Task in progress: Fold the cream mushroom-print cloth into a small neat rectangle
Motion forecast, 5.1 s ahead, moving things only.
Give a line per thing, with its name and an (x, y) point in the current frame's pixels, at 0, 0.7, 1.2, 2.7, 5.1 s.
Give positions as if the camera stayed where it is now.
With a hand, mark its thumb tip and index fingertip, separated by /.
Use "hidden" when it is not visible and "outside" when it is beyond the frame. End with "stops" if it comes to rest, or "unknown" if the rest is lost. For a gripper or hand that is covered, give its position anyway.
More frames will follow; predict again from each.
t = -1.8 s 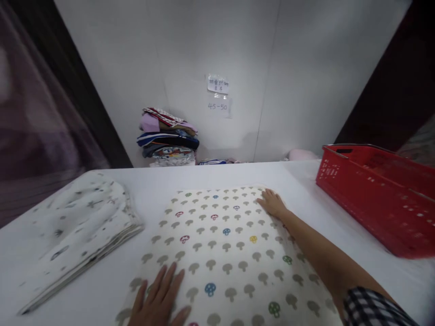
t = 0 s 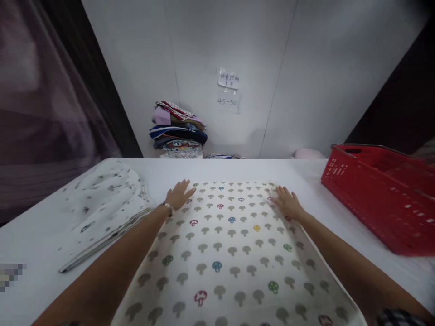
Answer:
left hand: (194, 190)/(190, 183) (178, 269)/(177, 243) (171, 303)/(174, 268) outside unknown
right hand: (274, 199)/(275, 189) (293, 257)/(291, 233) (318, 277)/(309, 251) (347, 321)/(321, 303) (286, 203)/(285, 195)

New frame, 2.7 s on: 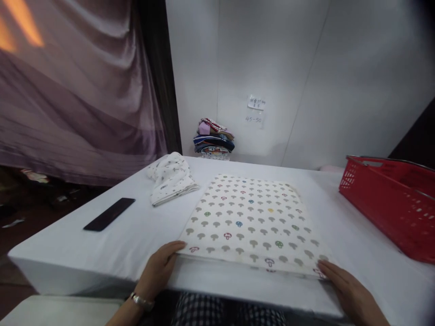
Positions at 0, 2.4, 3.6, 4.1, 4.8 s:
cream mushroom-print cloth: (251, 217) (251, 222) (256, 219) (256, 217) (260, 215)
right hand: (339, 284)/(319, 267) (298, 198)/(298, 193) (282, 204)/(282, 198) (303, 218)/(301, 210) (321, 232)/(324, 225)

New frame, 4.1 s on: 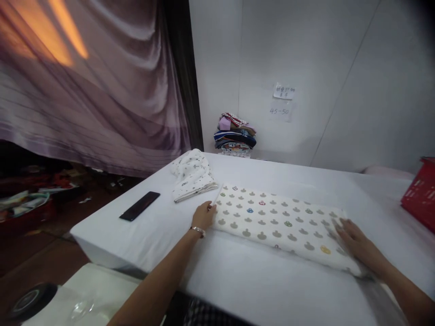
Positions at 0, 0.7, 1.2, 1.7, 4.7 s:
left hand: (214, 206)/(212, 203) (213, 213)/(211, 211) (219, 212)/(215, 204) (235, 223)/(232, 209) (219, 212)/(211, 206)
right hand: (343, 234)/(339, 223) (372, 259)/(376, 250) (358, 254)/(358, 236) (319, 258)/(316, 236) (366, 253)/(376, 238)

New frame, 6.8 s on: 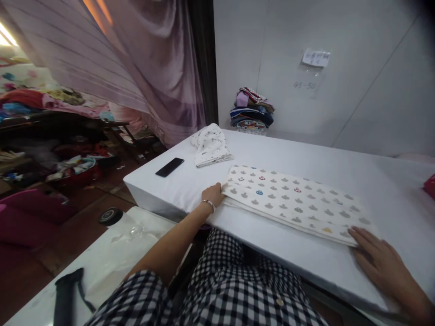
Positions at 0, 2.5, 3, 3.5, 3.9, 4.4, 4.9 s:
cream mushroom-print cloth: (291, 201) (287, 200) (290, 198) (291, 198) (284, 193) stops
left hand: (224, 191)/(220, 189) (236, 166)/(232, 163) (230, 182)/(225, 177) (226, 189)/(221, 180) (231, 198)/(228, 191) (232, 199)/(233, 192) (263, 208)/(265, 205)
right hand: (357, 251)/(348, 229) (351, 187)/(354, 186) unknown

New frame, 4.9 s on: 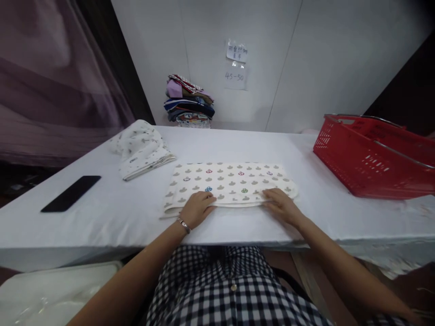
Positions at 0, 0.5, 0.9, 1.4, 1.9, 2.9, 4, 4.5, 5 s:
right hand: (267, 202)/(264, 192) (252, 200)/(247, 197) (253, 202)/(248, 196) (257, 199)/(251, 200) (251, 205)/(247, 201) (254, 206)/(249, 204) (254, 203)/(248, 199) (255, 202)/(247, 197) (251, 200)/(246, 197)

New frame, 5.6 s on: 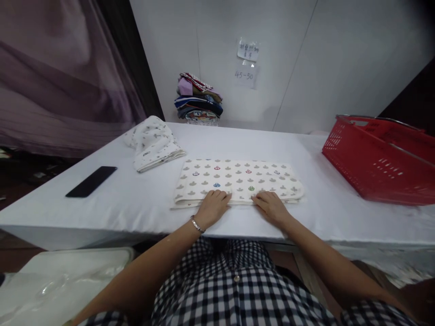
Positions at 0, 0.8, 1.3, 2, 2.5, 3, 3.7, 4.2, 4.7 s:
left hand: (228, 204)/(231, 197) (228, 197)/(230, 194) (226, 190)/(230, 187) (226, 197)/(229, 195) (226, 195)/(229, 193) (227, 203)/(230, 196) stops
right hand: (257, 204)/(250, 199) (257, 200)/(251, 195) (257, 189)/(251, 187) (263, 198)/(256, 193) (292, 198)/(284, 190) (295, 202)/(284, 192) (236, 169)/(231, 165) (241, 169)/(237, 162) (258, 172)/(254, 165)

